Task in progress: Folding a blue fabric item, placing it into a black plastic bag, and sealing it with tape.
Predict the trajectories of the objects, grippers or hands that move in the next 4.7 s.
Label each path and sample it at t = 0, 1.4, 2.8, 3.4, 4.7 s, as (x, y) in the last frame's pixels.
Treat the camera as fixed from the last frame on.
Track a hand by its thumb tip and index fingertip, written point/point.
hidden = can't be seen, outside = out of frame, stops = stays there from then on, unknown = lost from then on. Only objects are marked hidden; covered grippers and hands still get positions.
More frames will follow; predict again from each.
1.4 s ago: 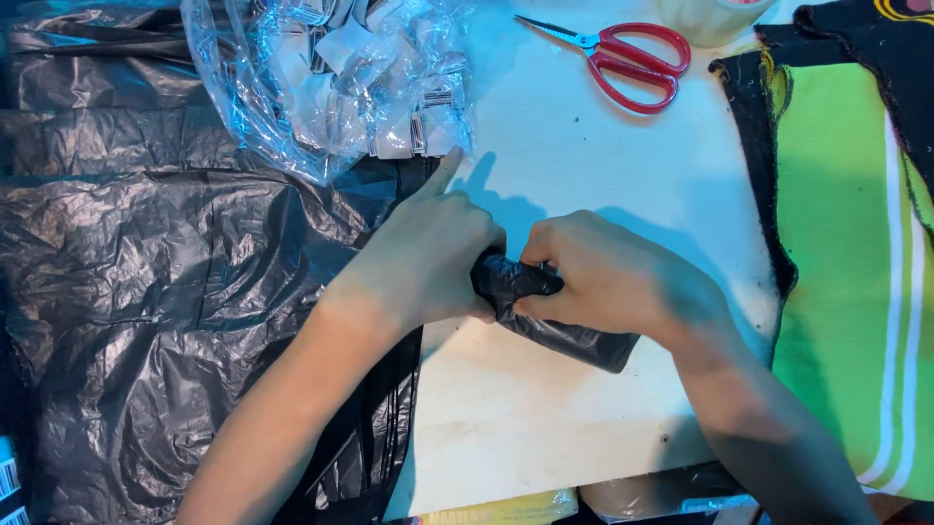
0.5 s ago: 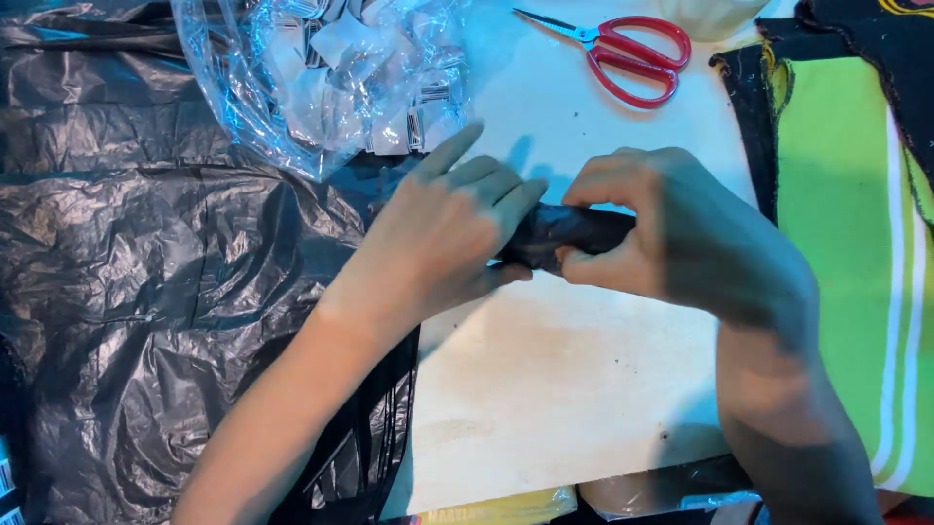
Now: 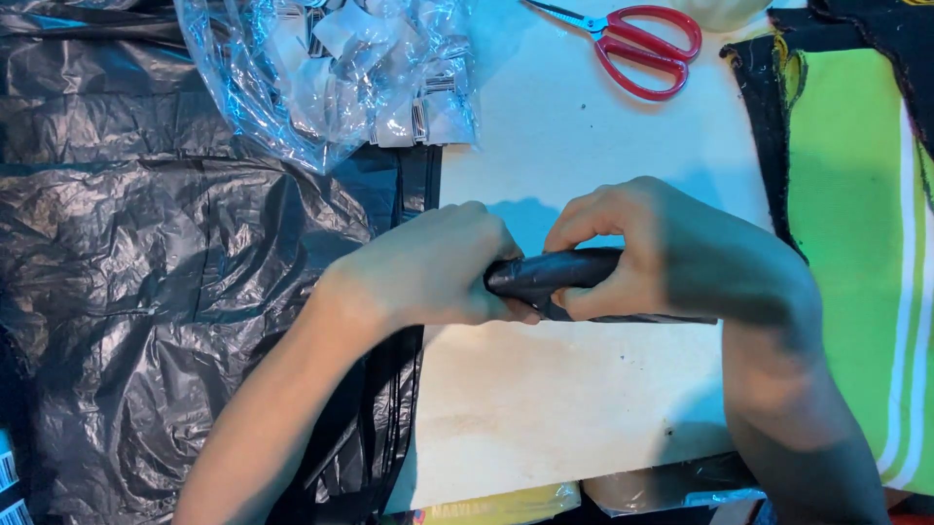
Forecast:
rolled black plastic bag package: (569, 277) (553, 240) (529, 232) (531, 235) (559, 230)
left hand: (532, 320)/(499, 305) (548, 226)/(553, 183) (437, 176)/(451, 139) (452, 198)/(436, 124) (453, 119)/(464, 120)
right hand: (575, 297)/(553, 285) (556, 257)/(576, 218) (557, 242)/(559, 210) (557, 242)/(562, 210) (580, 240)/(597, 219)

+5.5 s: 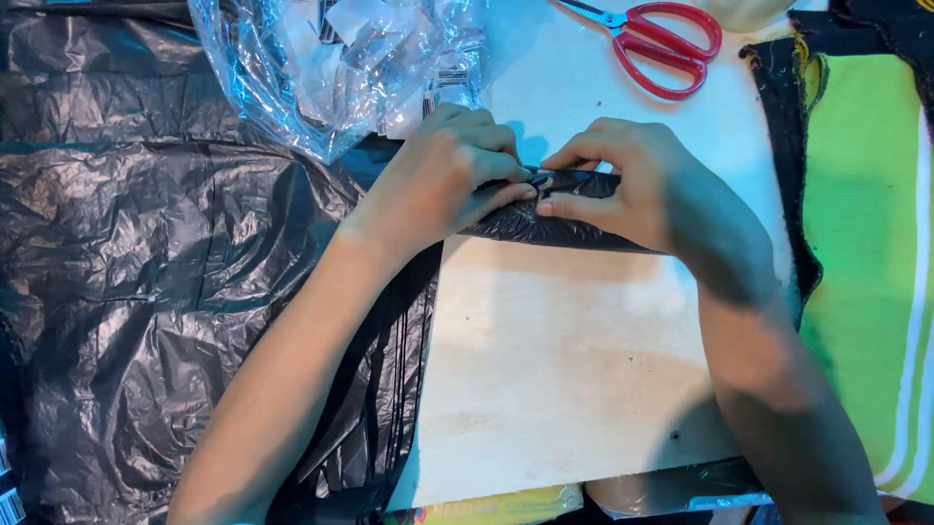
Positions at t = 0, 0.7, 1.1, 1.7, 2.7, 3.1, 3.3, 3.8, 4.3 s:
roll of clear packing tape: (746, 10) (746, 10) (746, 19) (631, 39) (520, 78) (516, 75) (509, 85) (536, 116) (517, 103)
left hand: (527, 187)/(521, 177) (546, 180)/(543, 162) (531, 156)/(550, 122) (540, 154)/(525, 33) (536, 196)/(519, 78) (521, 166)/(491, 47) (493, 115)/(488, 43) (497, 111)/(518, 160) (442, 49)/(551, 53)
right hand: (545, 209)/(546, 165) (713, 32)/outside (754, 48)/outside (620, 89)/(631, 38) (565, 142)/(556, 76) (560, 154)/(552, 124) (554, 160)/(548, 139) (591, 150)/(571, 121) (528, 206)/(565, 113)

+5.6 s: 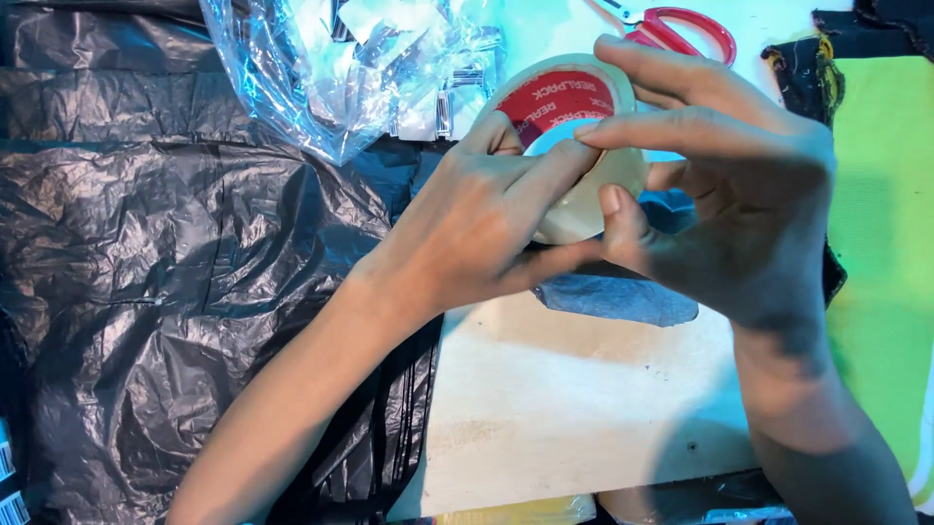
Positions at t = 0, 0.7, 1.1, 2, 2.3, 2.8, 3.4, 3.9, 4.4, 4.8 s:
roll of clear packing tape: (562, 143) (552, 138) (540, 129) (545, 120) (547, 57) (522, 2) (514, 6) outside stops
left hand: (616, 238)/(609, 145) (571, 200)/(588, 155) (563, 179)/(572, 151) (552, 193)/(576, 142) (538, 148)/(580, 69) (531, 111)/(552, 23) (530, 123)/(534, 66) (525, 101)/(540, 46) (517, 107)/(526, 60) (519, 113)/(526, 63)
right hand: (619, 176)/(593, 136) (590, 183)/(586, 142) (577, 178)/(574, 142) (586, 172)/(577, 126) (595, 95)/(581, 43) (553, 25)/outside (536, 46)/outside (560, 26)/outside (567, 45)/(529, 22) (560, 37)/(526, 14)

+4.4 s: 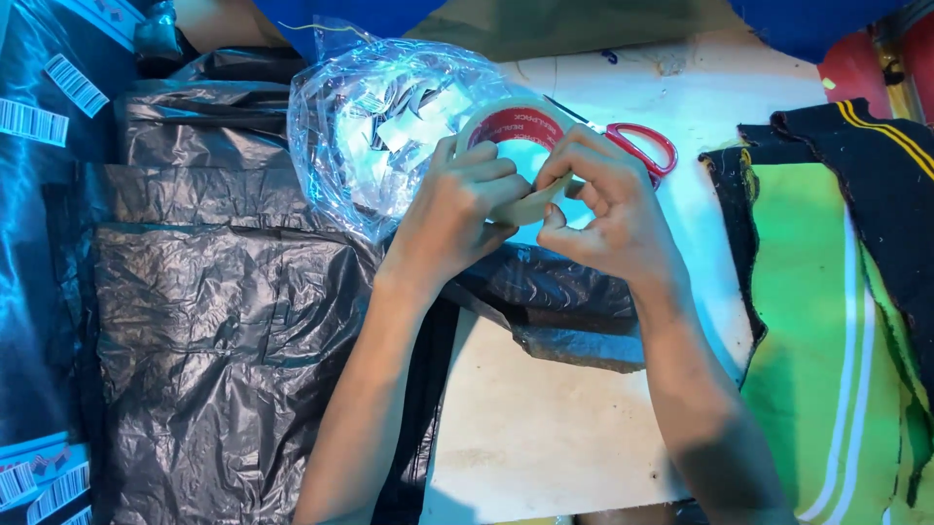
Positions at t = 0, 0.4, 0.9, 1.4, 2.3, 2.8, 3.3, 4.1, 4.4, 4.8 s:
left hand: (518, 220)/(526, 196) (520, 224)/(525, 197) (520, 218)/(523, 200) (515, 222)/(520, 194) (503, 227)/(519, 195) (503, 221)/(514, 198) (506, 231)/(513, 190) (505, 225)/(505, 216) (502, 227)/(507, 209) (500, 223)/(498, 220)
right hand: (553, 200)/(529, 191) (548, 201)/(527, 191) (544, 208)/(527, 201) (525, 217)/(517, 195) (519, 222)/(514, 192) (525, 214)/(514, 200) (527, 225)/(513, 197) (525, 231)/(526, 201) (521, 235)/(524, 201) (545, 214)/(530, 202)

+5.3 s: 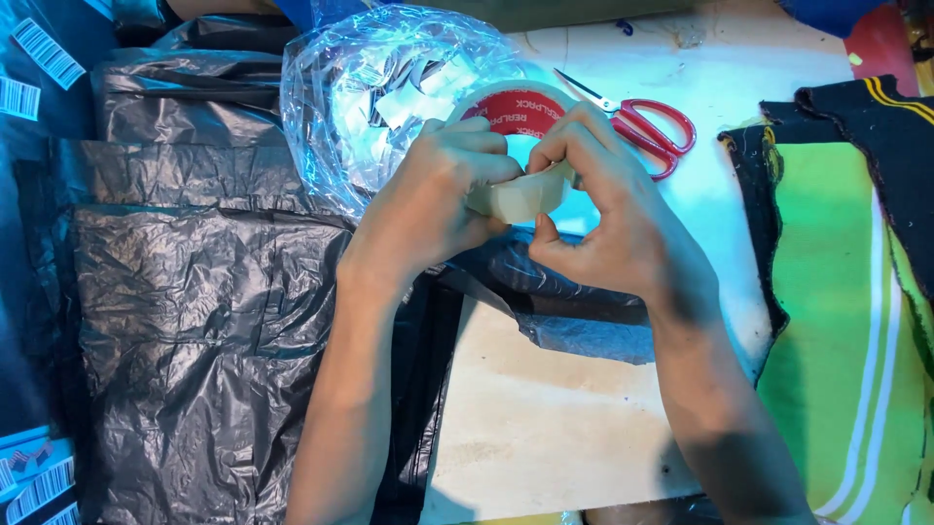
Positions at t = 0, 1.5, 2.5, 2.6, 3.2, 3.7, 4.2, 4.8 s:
roll of clear packing tape: (512, 147) (510, 144) (508, 157) (507, 158) (513, 156) (518, 163) (515, 169) (516, 171)
left hand: (514, 211)/(518, 196) (506, 208)/(498, 214) (516, 223)/(519, 201) (517, 222)/(514, 203) (523, 226)/(510, 200) (521, 231)/(512, 213) (506, 245)/(506, 223) (514, 232)/(506, 231)
right hand: (538, 224)/(532, 177) (536, 224)/(528, 185) (549, 233)/(507, 154) (541, 230)/(510, 162) (562, 225)/(537, 119) (554, 240)/(548, 161) (583, 236)/(534, 154) (566, 236)/(556, 174)

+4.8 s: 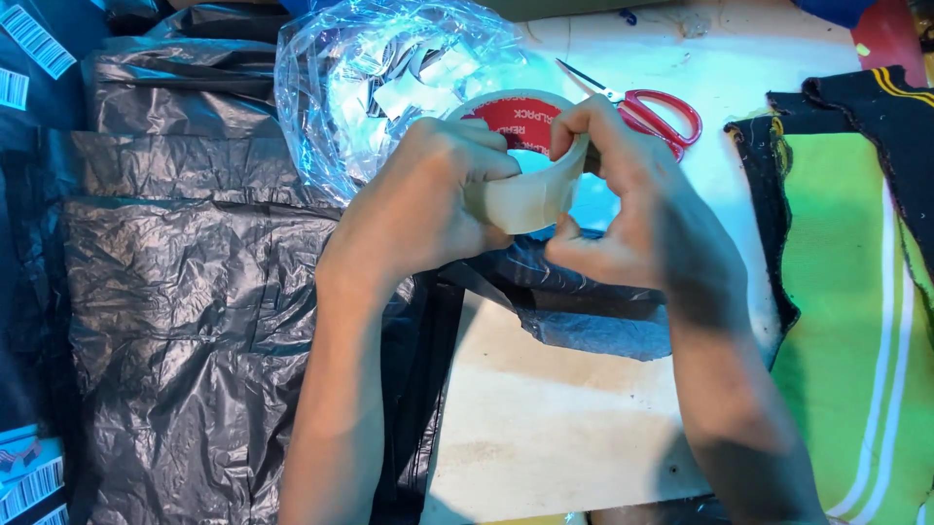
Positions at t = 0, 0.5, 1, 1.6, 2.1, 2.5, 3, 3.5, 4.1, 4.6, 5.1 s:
roll of clear packing tape: (518, 157) (519, 161) (517, 161) (463, 87) (473, 87) (487, 92) (479, 106) (462, 103) (468, 103) (480, 115) (468, 106)
left hand: (516, 223)/(508, 220) (517, 226)/(531, 204) (509, 227)/(520, 213) (519, 159)/(491, 147) (510, 154)/(495, 152) (514, 158)/(505, 156) (496, 170)/(500, 161) (488, 161)/(489, 150) (501, 168)/(500, 145) (545, 162)/(522, 137) (526, 173)/(501, 129)
right hand: (570, 225)/(560, 160) (559, 237)/(561, 163) (556, 232)/(559, 161) (544, 131)/(539, 109) (555, 127)/(555, 136) (573, 150)/(574, 145) (559, 154)/(567, 146) (530, 144)/(535, 128) (548, 135)/(557, 141) (555, 137)/(566, 125) (529, 150)/(542, 110)

